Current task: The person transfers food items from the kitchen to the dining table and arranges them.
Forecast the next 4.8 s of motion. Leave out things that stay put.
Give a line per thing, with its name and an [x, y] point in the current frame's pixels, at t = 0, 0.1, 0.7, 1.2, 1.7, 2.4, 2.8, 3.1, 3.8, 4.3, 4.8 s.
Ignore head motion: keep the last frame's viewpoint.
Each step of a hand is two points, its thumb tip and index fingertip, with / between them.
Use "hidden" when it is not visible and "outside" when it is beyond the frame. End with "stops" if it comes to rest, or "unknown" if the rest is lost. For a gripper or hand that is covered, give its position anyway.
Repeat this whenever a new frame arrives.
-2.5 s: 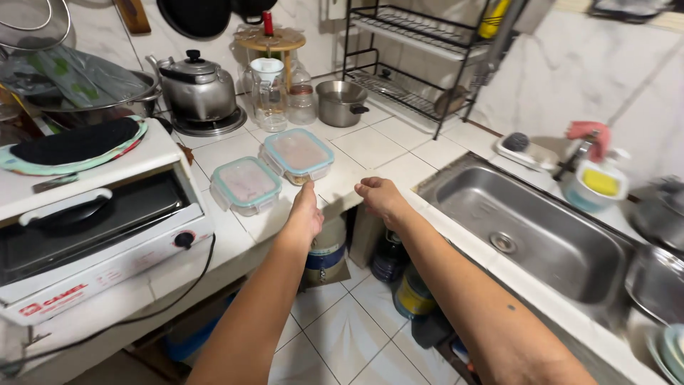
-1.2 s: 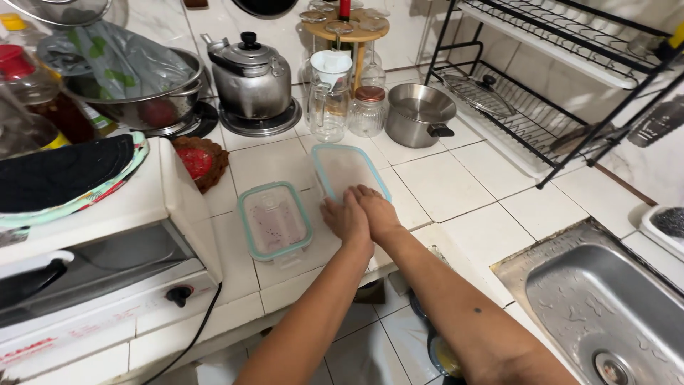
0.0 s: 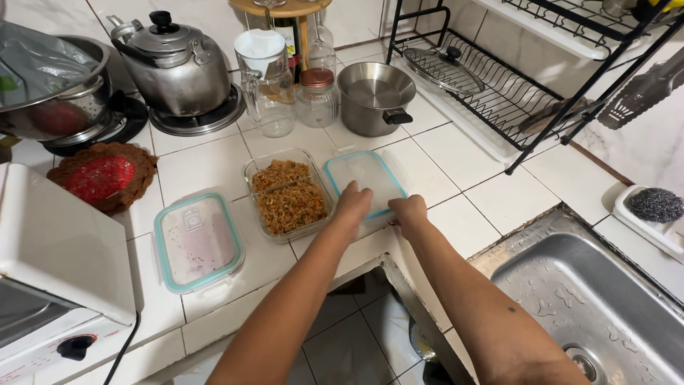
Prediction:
glass container of fried rice: [287, 195] [287, 195] [296, 194] [335, 168] [377, 178] [372, 178] [363, 178] [355, 176] [306, 250] [219, 384] outside
clear lid with blue rim: [366, 183] [363, 186] [359, 202] [359, 202] [359, 202] [393, 206] [392, 213] [386, 238] outside hidden hidden
left hand: [367, 193]/[354, 182] [359, 184]/[346, 174] [282, 185]/[259, 188] [317, 152]/[295, 152] [361, 169]/[344, 167] [348, 183]/[336, 194] [334, 178]/[333, 191] [324, 179]/[324, 191] [255, 258]/[255, 257] outside outside
right hand: [390, 202]/[394, 208] [390, 204]/[409, 204] [337, 189]/[333, 186] [376, 165]/[370, 163] [416, 175]/[409, 174] [412, 168]/[414, 181] [402, 166]/[398, 180] [398, 163]/[397, 177] [365, 224]/[363, 229] [297, 329]/[303, 315] outside

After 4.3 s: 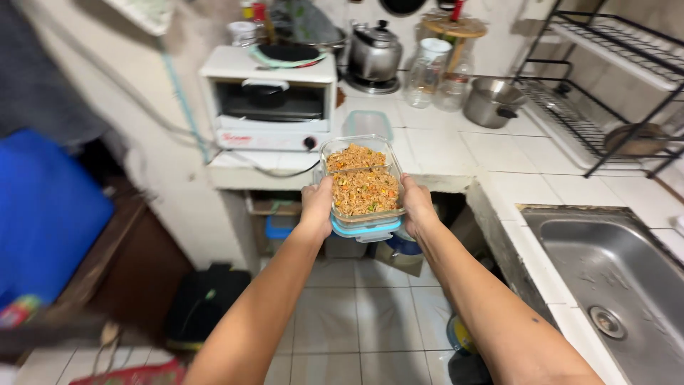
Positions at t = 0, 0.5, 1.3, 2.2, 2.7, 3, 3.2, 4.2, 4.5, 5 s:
glass container of fried rice: [361, 181] [279, 242] outside hidden hidden hidden hidden hidden hidden hidden
clear lid with blue rim: [366, 229] [281, 355] outside outside outside outside outside outside hidden hidden
left hand: [330, 176]/[338, 184] [237, 254]/[243, 260] outside unknown
right hand: [406, 174]/[402, 186] [326, 222]/[320, 234] outside outside unknown

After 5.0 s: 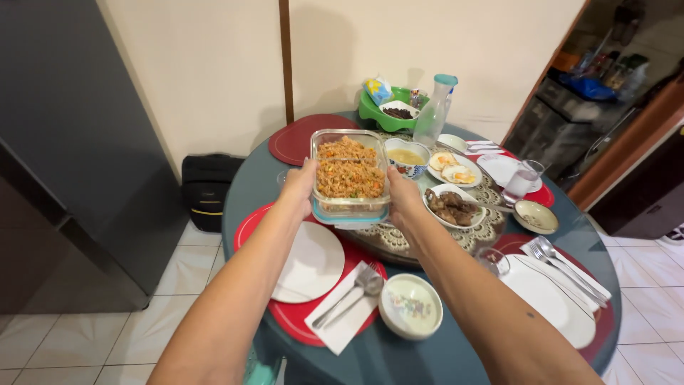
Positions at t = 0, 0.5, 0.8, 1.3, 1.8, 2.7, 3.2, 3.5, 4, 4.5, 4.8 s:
glass container of fried rice: [348, 171] [346, 147] [344, 147] [351, 159] [354, 159] [366, 153] [371, 151] [374, 151] [383, 150] stops
clear lid with blue rim: [349, 218] [343, 182] [339, 178] [345, 187] [348, 186] [355, 177] [363, 175] [366, 177] [373, 176] stops
blue patterned soup bowl: [406, 157] [406, 157] [406, 157] [406, 157] [406, 157] [406, 157] [412, 156] [414, 158] [420, 164] stops
left hand: [316, 162]/[322, 170] [320, 138]/[325, 146] [324, 139]/[329, 147] [334, 152]/[338, 159] [340, 155]/[343, 161] [351, 153]/[356, 161] [353, 156]/[350, 159] [357, 159]/[355, 160] [364, 163]/[362, 165] [366, 162]/[365, 168] [370, 161]/[365, 166]
right hand: [391, 166]/[379, 171] [381, 146]/[373, 155] [375, 151]/[368, 160] [381, 165]/[379, 176] [384, 166]/[380, 177] [382, 173]/[396, 180] [408, 178]/[409, 173] [411, 179]/[408, 177] [414, 184]/[411, 181] [415, 182]/[413, 180] [410, 175]/[413, 170]

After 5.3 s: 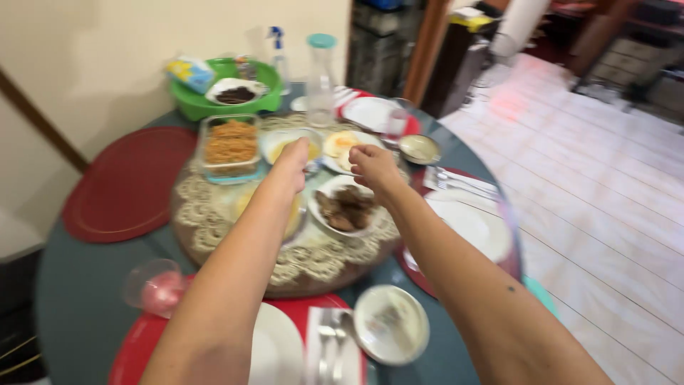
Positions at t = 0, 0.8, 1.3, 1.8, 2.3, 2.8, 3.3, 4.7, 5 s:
left hand: [307, 138]/[312, 144] outside/[681, 299] outside unknown
right hand: [351, 153]/[349, 153] outside outside unknown

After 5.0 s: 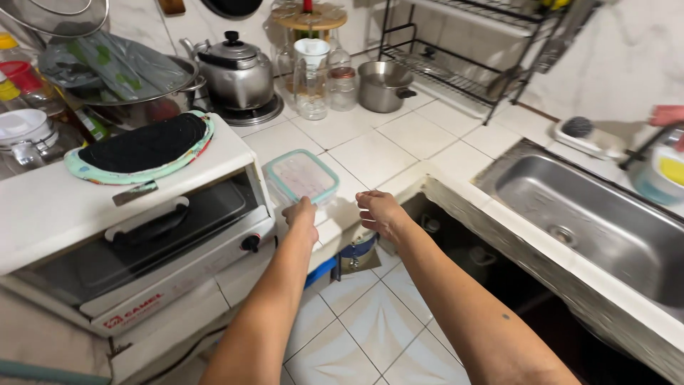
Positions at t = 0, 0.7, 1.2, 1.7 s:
glass container of red sausages: [301, 183] [311, 179] [319, 165] [323, 165]
clear lid with mint green rim: [302, 176] [311, 171] [319, 157] [312, 130]
left hand: [307, 198]/[295, 211] [316, 193]/[315, 199] [314, 179]/[317, 196] [293, 160]/[294, 163]
right hand: [356, 195]/[356, 199] [327, 183]/[333, 167] [327, 203]/[319, 164] [325, 150]/[320, 142]

